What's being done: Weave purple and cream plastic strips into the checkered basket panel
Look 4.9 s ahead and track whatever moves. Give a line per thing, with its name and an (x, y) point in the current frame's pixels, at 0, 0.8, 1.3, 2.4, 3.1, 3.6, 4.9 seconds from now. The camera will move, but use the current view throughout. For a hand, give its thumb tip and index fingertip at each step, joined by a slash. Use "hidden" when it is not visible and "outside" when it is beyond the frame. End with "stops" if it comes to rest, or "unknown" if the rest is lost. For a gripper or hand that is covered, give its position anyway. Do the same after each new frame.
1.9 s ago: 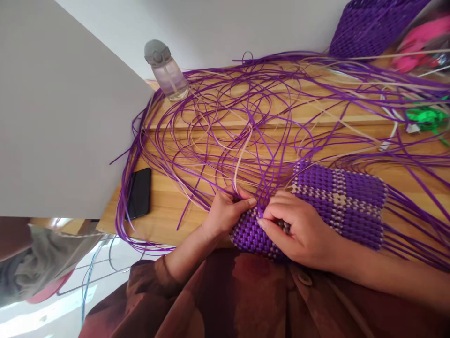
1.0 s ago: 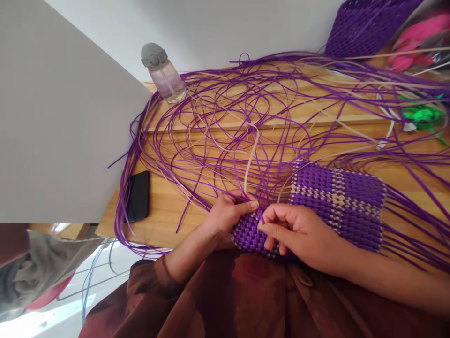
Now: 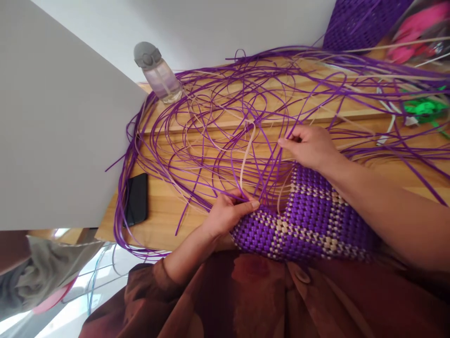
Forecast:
purple plastic strip: (275, 160) (276, 161) (246, 179) (252, 170) (261, 167) (257, 199) (248, 190)
cream plastic strip: (244, 167) (257, 167) (254, 160) (253, 158) (254, 178) (252, 180) (250, 174)
left hand: (262, 203)/(254, 206) (253, 212)/(252, 210) (255, 215)/(247, 209) (259, 210)/(247, 205) (258, 209)/(248, 206) (259, 207)/(250, 209) (262, 211)/(254, 205)
right hand: (274, 145)/(279, 151) (276, 143)/(291, 157) (258, 184)/(260, 186) (260, 197)/(248, 192) (270, 188)/(260, 186) (250, 194)/(255, 199) (244, 199)/(242, 200)

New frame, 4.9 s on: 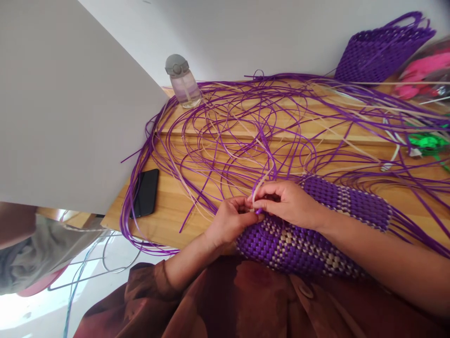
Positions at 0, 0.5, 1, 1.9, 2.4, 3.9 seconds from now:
purple plastic strip: (257, 196) (278, 199) (265, 189) (258, 180) (252, 181) (267, 216)
cream plastic strip: (261, 181) (266, 184) (262, 187) (253, 191) (243, 197) (266, 184)
left hand: (269, 217)/(260, 212) (267, 216)/(255, 210) (268, 218)/(254, 207) (265, 218)/(255, 208) (266, 219)/(247, 214) (268, 206)/(257, 211)
right hand: (253, 204)/(251, 205) (264, 214)/(267, 214) (252, 204)/(254, 205) (254, 200)/(254, 198) (251, 195)/(254, 194) (277, 212)/(281, 222)

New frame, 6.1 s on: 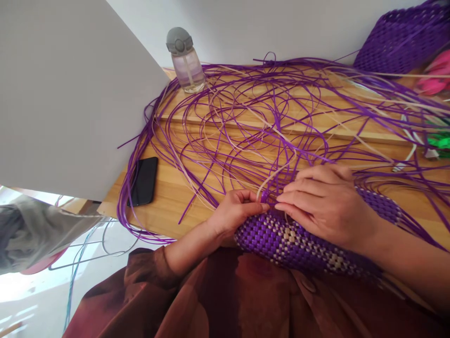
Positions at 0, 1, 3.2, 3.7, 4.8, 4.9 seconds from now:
purple plastic strip: (271, 197) (267, 199) hidden (258, 200) (257, 207) (260, 207)
cream plastic strip: (268, 179) (266, 179) (257, 189) (254, 189) (250, 185) (250, 184)
left hand: (273, 208)/(261, 208) (272, 211)/(258, 207) (270, 205)/(260, 206) (270, 207)/(266, 207) (266, 202)/(256, 202) (266, 201)/(254, 203)
right hand: (280, 200)/(278, 198) (271, 203)/(271, 207) unknown

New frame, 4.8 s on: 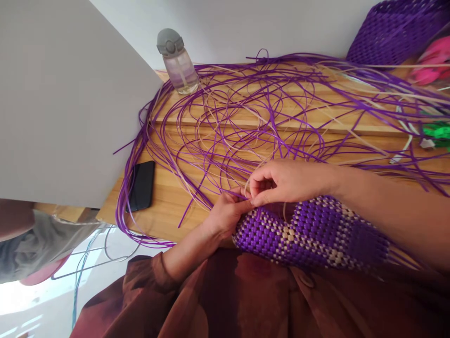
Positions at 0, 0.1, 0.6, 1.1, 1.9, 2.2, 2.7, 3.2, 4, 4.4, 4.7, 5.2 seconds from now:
purple plastic strip: (256, 207) (258, 207) (260, 204) (260, 205) (261, 201) (261, 209) (268, 230) (265, 228) (266, 220) (269, 182) (286, 152) (269, 187)
cream plastic strip: (247, 185) (248, 183) (250, 181) (253, 181) (249, 181) (249, 178) (246, 178) (246, 176) (260, 173) (259, 173) (259, 174) (262, 174)
left hand: (264, 201)/(254, 201) (264, 200)/(252, 202) (262, 200)/(253, 203) (262, 202)/(254, 203) (263, 204)/(252, 205) (265, 206)/(251, 206) (261, 203)/(250, 204) (261, 200)/(251, 202) (263, 199)/(258, 207) (268, 203)/(259, 209) (269, 202)/(257, 210) (250, 189)/(257, 207)
right hand: (254, 201)/(257, 200) (262, 203)/(259, 202) (263, 203)/(262, 203) (263, 207)/(266, 205) (263, 205)/(268, 204) (269, 223)/(266, 217) (271, 245)/(279, 253) (262, 240)/(271, 250) (265, 206)/(268, 217) (266, 170)/(268, 179) (298, 121)/(295, 135) (261, 193)/(261, 196)

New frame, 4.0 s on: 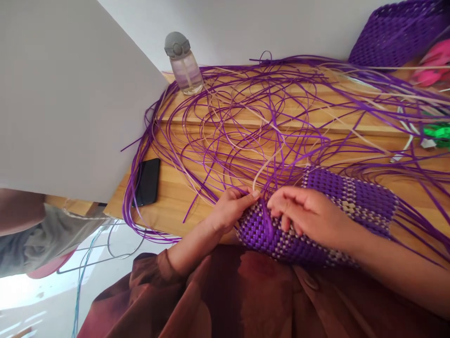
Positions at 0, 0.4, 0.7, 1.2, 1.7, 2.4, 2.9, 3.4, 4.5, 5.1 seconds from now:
purple plastic strip: (267, 214) (270, 179) (287, 151) (270, 183) (272, 185) (257, 193) (248, 165) (264, 176) (262, 181) (255, 169)
cream plastic strip: (262, 170) (260, 170) (260, 171) (264, 171) (265, 172) (262, 172) (264, 176) (263, 170) (258, 193) (268, 216)
left hand: (264, 194)/(260, 203) (269, 198)/(260, 204) (270, 197)/(259, 205) (252, 185)/(258, 203) (242, 182)/(246, 198) (260, 210)/(256, 210) (262, 207)/(253, 202) (259, 205)/(252, 201) (268, 204)/(258, 205) (266, 205)/(257, 207)
right hand: (266, 201)/(269, 212) (267, 167)/(269, 176) (298, 120)/(295, 134) (263, 189)/(262, 192) (253, 201)/(263, 203) (259, 200)/(251, 195) (263, 180)/(269, 178) (264, 212)/(257, 211) (261, 192)/(257, 198) (254, 186)/(246, 182)

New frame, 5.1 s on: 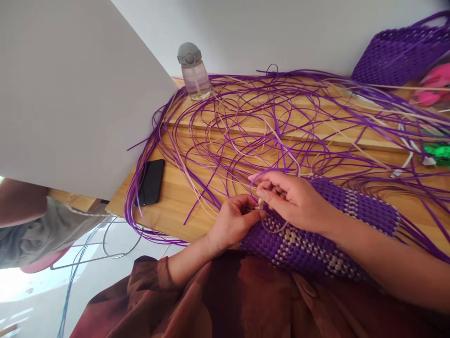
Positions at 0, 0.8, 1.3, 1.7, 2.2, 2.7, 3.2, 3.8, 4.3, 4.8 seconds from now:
purple plastic strip: (260, 176) (248, 182) (283, 172) (291, 200) (279, 204) (277, 203) (278, 200) (273, 205) (268, 198) (268, 195)
cream plastic strip: (271, 223) (281, 227) (280, 227) (270, 234) (267, 234) (265, 231) (271, 233) (320, 190) (299, 161) (296, 156)
left hand: (269, 212)/(260, 213) (267, 213)/(261, 213) (267, 213)/(259, 205) (271, 211)/(261, 209) (269, 201)/(263, 209) (272, 201)/(261, 209) (271, 201)/(260, 208) (271, 203)/(258, 207) (272, 208)/(258, 207) (271, 207)/(261, 208)
right hand: (259, 192)/(251, 187) (246, 189)/(249, 190) (271, 190)/(277, 192) (278, 196)/(283, 215) (277, 208)/(271, 205) (276, 209)/(280, 218) (280, 228)/(275, 201) (297, 239)/(275, 232) (266, 212)/(283, 226) (268, 196)/(277, 201)

